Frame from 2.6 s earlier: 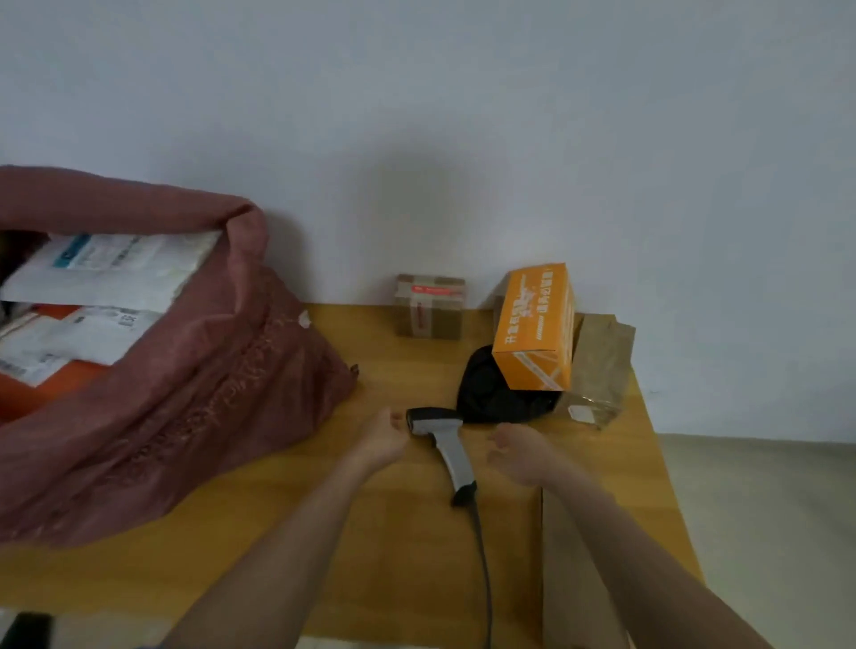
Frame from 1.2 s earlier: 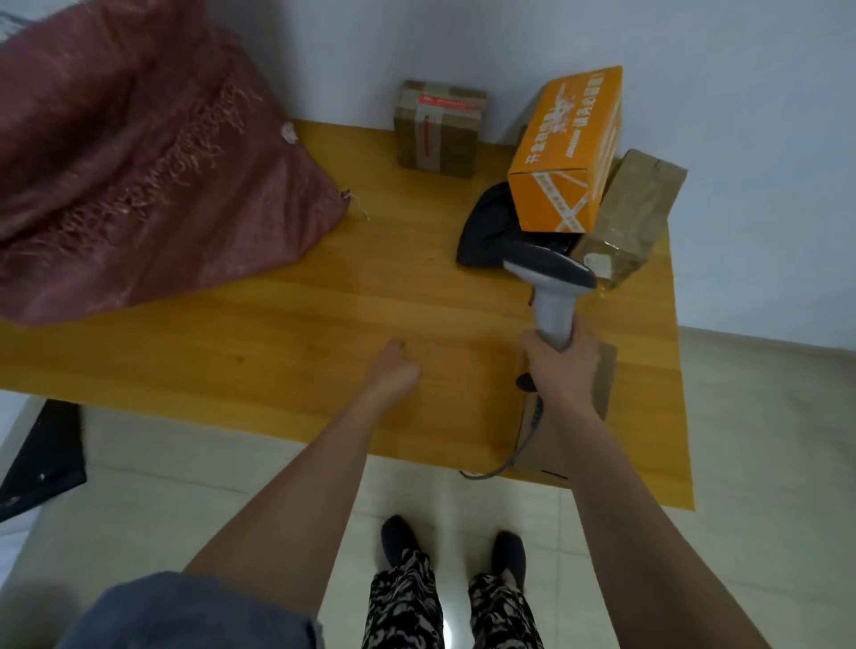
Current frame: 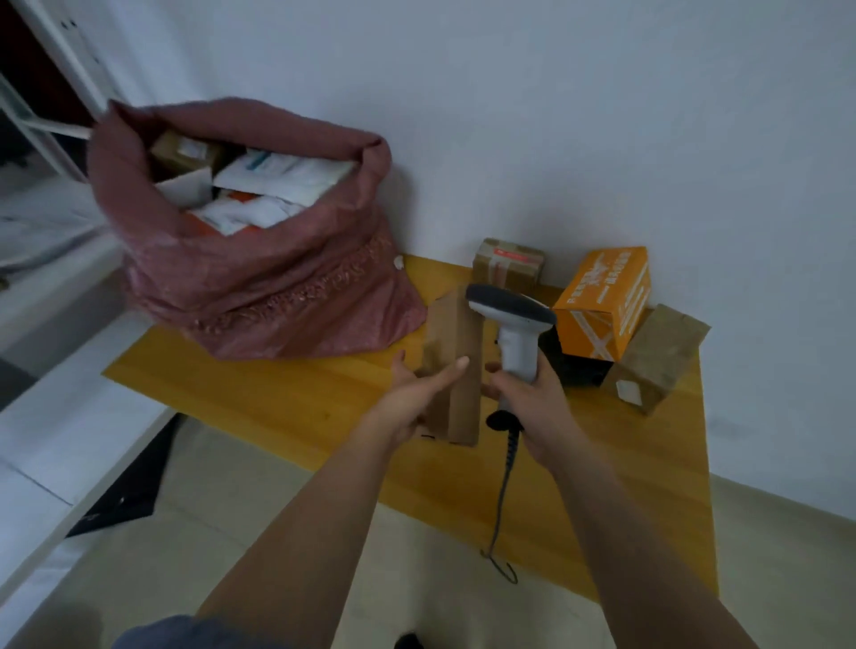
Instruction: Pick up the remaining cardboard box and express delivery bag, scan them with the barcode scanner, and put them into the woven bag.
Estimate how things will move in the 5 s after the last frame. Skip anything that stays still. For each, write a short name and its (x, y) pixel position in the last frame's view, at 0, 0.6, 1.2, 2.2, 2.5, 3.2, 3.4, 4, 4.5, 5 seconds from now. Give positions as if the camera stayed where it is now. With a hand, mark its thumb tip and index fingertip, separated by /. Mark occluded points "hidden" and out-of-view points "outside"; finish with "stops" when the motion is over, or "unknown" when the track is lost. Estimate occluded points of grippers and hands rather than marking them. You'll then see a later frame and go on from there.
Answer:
gray barcode scanner: (516, 341) (437, 210) (384, 115) (532, 26) (493, 40) (390, 96) (413, 105) (601, 139) (688, 201) (699, 260)
flat brown cardboard box: (452, 364) (372, 264) (261, 128) (264, 153) (241, 161) (267, 206) (272, 213) (243, 212) stops
orange printed box: (603, 302) (603, 302) (603, 302) (603, 302) (603, 302) (603, 302) (603, 302) (603, 302) (603, 302) (625, 289)
left hand: (476, 355)/(407, 344) (353, 261)/(352, 240) (216, 109)/(237, 114) (238, 125)/(248, 129) (212, 137)/(223, 142) (222, 152)/(227, 172) (249, 142)/(240, 135) (462, 165)/(470, 154) (604, 260)/(559, 250) (633, 305)/(569, 285)
right hand: (486, 371)/(499, 340) (404, 242)/(419, 210) (372, 94)/(356, 124) outside/(480, 32) outside/(448, 34) (372, 66)/(364, 94) (400, 81)/(389, 101) (596, 121)/(579, 145) (683, 183)/(664, 201) (694, 243)/(680, 253)

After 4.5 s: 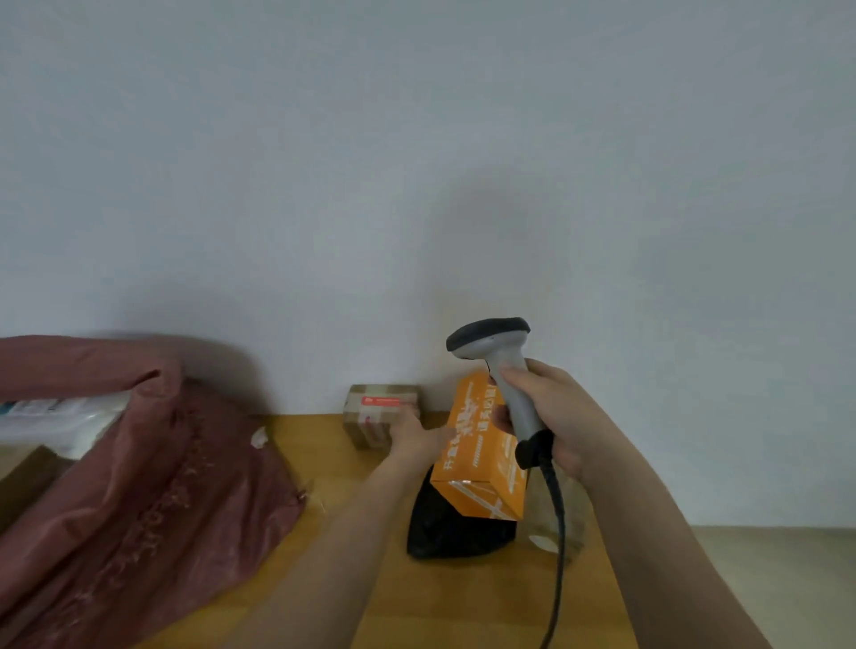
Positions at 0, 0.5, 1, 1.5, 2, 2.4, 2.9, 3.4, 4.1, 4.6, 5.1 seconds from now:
gray barcode scanner: (508, 375) (552, 404) (510, 390) (431, 380) (408, 364) (396, 354) (400, 369) (368, 379) (364, 398) (348, 394) (186, 418)
orange printed box: (481, 448) (494, 437) (420, 419) (315, 371) (310, 351) (299, 362) (316, 377) (290, 355) (179, 356) (103, 382) outside
left hand: (458, 422)/(413, 408) (509, 453)/(443, 430) (404, 425)/(391, 431) (265, 405)/(312, 404) (246, 405)/(290, 386) (248, 405)/(291, 377) (224, 419)/(261, 388) (207, 416)/(243, 382) (113, 394)/(114, 387) outside/(38, 413) outside
right hand: (494, 362)/(485, 375) (539, 391)/(532, 400) (488, 391)/(491, 385) (388, 404)/(412, 374) (349, 403)/(395, 338) (348, 390)/(379, 332) (335, 410)/(385, 344) (331, 387)/(346, 385) (361, 368)/(312, 394) (339, 356)/(309, 389) (171, 375)/(152, 415)

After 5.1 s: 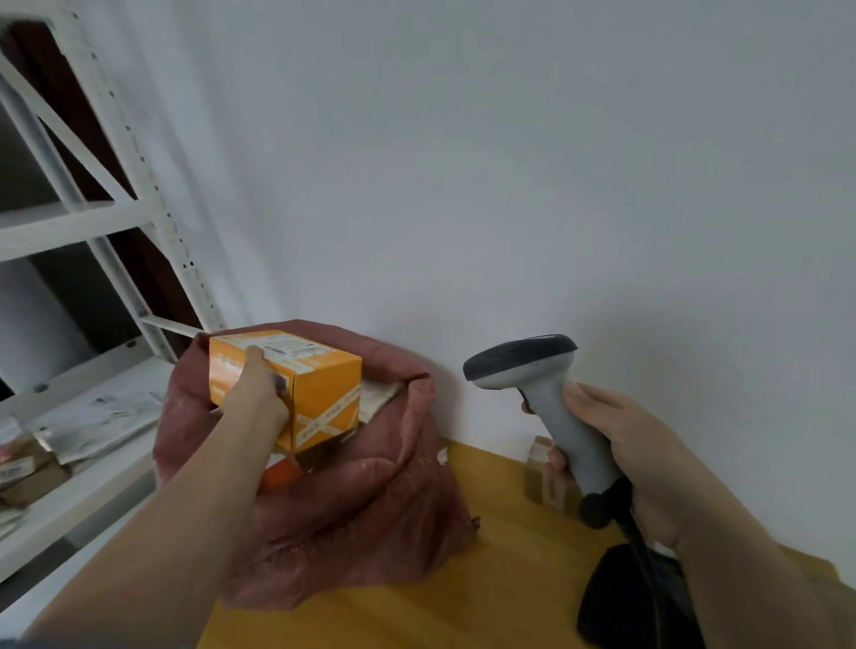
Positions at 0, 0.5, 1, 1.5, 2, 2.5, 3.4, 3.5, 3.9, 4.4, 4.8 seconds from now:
gray barcode scanner: (554, 409) (488, 403) (560, 407) (751, 459) (790, 492) (797, 525) (718, 492) (700, 474) (690, 430) (714, 410) (708, 414)
orange printed box: (286, 385) (331, 374) (315, 369) (306, 368) stops
black plastic delivery bag: (635, 599) (635, 599) (635, 599) (635, 599) (653, 611) (634, 619) (543, 518) (533, 486) (509, 439) (573, 419) (566, 438)
left hand: (255, 343)/(257, 371) (292, 320)/(256, 374) (342, 329)/(317, 316) (534, 400)/(525, 382) (659, 629)/(647, 577) (613, 645)/(627, 604) (539, 515)/(546, 507) (526, 489)/(534, 478) (489, 440)/(509, 428) (588, 463)/(602, 439) (546, 411)/(551, 402)
right hand: (555, 376)/(525, 401) (490, 375)/(467, 398) (561, 379)/(536, 398) (748, 435)/(720, 449) (777, 473)/(755, 480) (778, 507)/(764, 510) (709, 468)/(693, 475) (698, 449)/(676, 462) (682, 411)/(655, 412) (659, 413)/(720, 389) (661, 430)/(708, 388)

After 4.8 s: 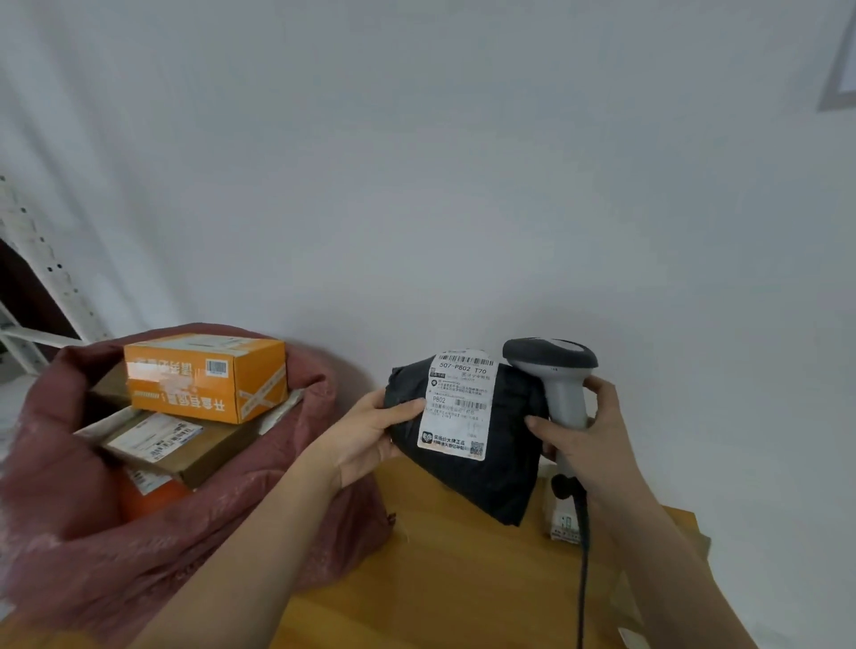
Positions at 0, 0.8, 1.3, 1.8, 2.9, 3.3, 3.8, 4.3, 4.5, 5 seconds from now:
gray barcode scanner: (563, 397) (530, 419) (526, 437) (383, 432) (477, 470) (698, 493) (736, 548) (662, 524) (616, 522) (571, 529)
black plastic delivery bag: (465, 428) (384, 393) (351, 418) (210, 416) (111, 449) stops
long taped cardboard box: (649, 595) (649, 595) (649, 595) (649, 595) (649, 595) (649, 595) (670, 581) (567, 561) (515, 577) (461, 599)
left hand: (428, 406)/(437, 396) (354, 404)/(349, 389) (319, 431)/(309, 417) (95, 429)/(85, 430) (275, 450)/(271, 428) (519, 504)/(522, 485) outside/(686, 613) (550, 615)/(544, 591) (483, 626)/(483, 586) (453, 643)/(423, 563)
right hand: (524, 415)/(564, 373) (527, 399)/(511, 386) (515, 412)/(497, 396) (377, 397)/(362, 409) (469, 438)/(463, 441) (678, 467)/(669, 473) (720, 526)/(710, 533) (645, 503)/(638, 500) (601, 502)/(596, 498) (554, 510)/(551, 507)

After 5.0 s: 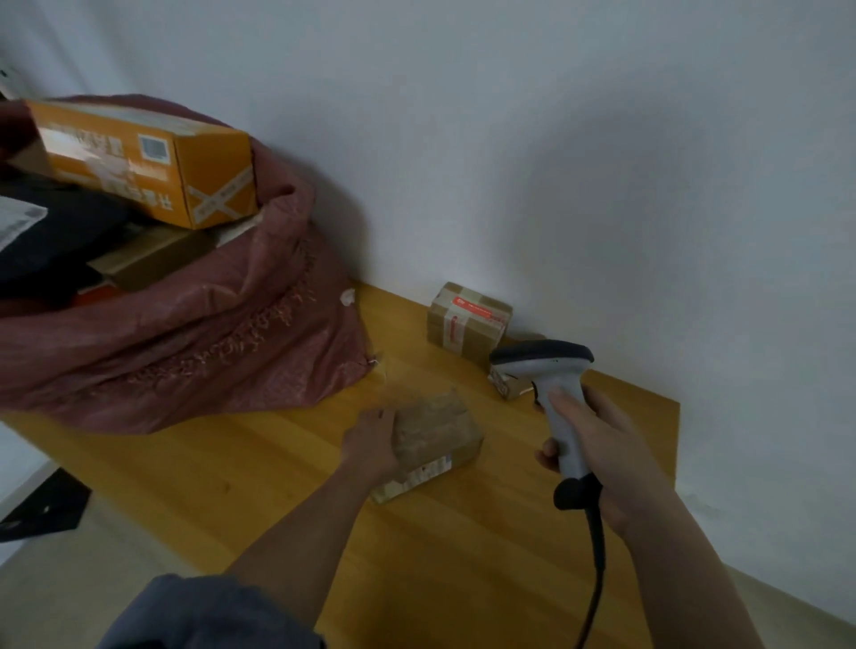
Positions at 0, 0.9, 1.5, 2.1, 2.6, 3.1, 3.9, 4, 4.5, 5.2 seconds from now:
gray barcode scanner: (558, 403) (511, 278) (654, 295) (726, 302) (364, 273) (266, 254) (309, 174) (315, 160) (292, 173) (416, 245)
long taped cardboard box: (424, 443) (354, 246) (394, 242) (434, 235) (82, 124) (116, 210) (146, 185) (152, 182) (207, 260) (169, 307)
red woven bag: (181, 294) (181, 294) (181, 294) (181, 294) (181, 294) (222, 307) (228, 302) (225, 304) (231, 307) (208, 306)
left hand: (411, 474)/(394, 405) (344, 273)/(360, 280) (387, 264)/(394, 280) (432, 257)/(427, 271) (48, 157)/(3, 159) (44, 208)/(59, 239) (112, 218)/(12, 162) (103, 219)/(8, 143) (134, 296)/(141, 220) (233, 238)/(248, 232)
right hand: (544, 381)/(541, 376) (513, 242)/(481, 238) (681, 273)/(617, 232) (762, 271)/(683, 239) (322, 260)/(331, 254) (206, 258)/(265, 246) (222, 190)/(309, 165) (227, 178)/(312, 151) (214, 199)/(289, 163) (364, 246)/(405, 238)

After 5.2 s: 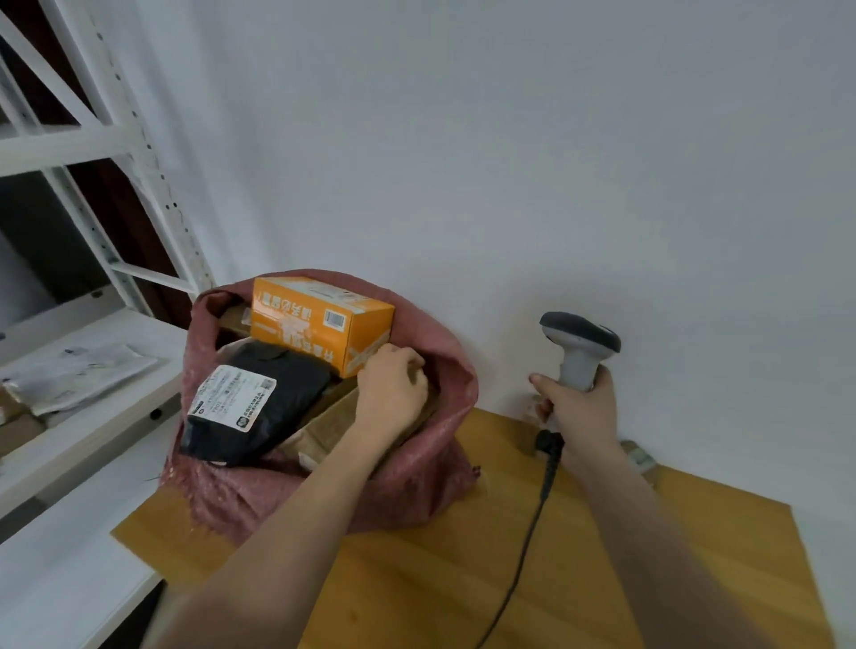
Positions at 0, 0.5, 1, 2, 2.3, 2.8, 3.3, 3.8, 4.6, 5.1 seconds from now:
gray barcode scanner: (576, 369) (716, 446) (728, 475) (723, 508) (721, 491) (675, 520) (718, 551) outside (800, 478) (555, 400)
small narrow cardboard box: (638, 462) (638, 462) (633, 466) (609, 495) (587, 461) (538, 461) (509, 473) (526, 477) (438, 378) (333, 390)
left hand: (418, 371)/(424, 365) (580, 381)/(593, 375) (620, 489)/(621, 454) (617, 505)/(596, 493) (579, 467)/(586, 475) (492, 451)/(534, 472) (461, 453)/(510, 489) (483, 467)/(527, 500) (372, 386)/(411, 381) (304, 367)/(270, 357)
right hand: (536, 372)/(562, 364) (670, 439)/(696, 433) (696, 473)/(710, 465) (692, 505)/(700, 501) (693, 479)/(694, 482) (681, 497)/(645, 491) (724, 519)/(668, 526) outside/(822, 559) (785, 445)/(722, 452) (536, 383)/(514, 384)

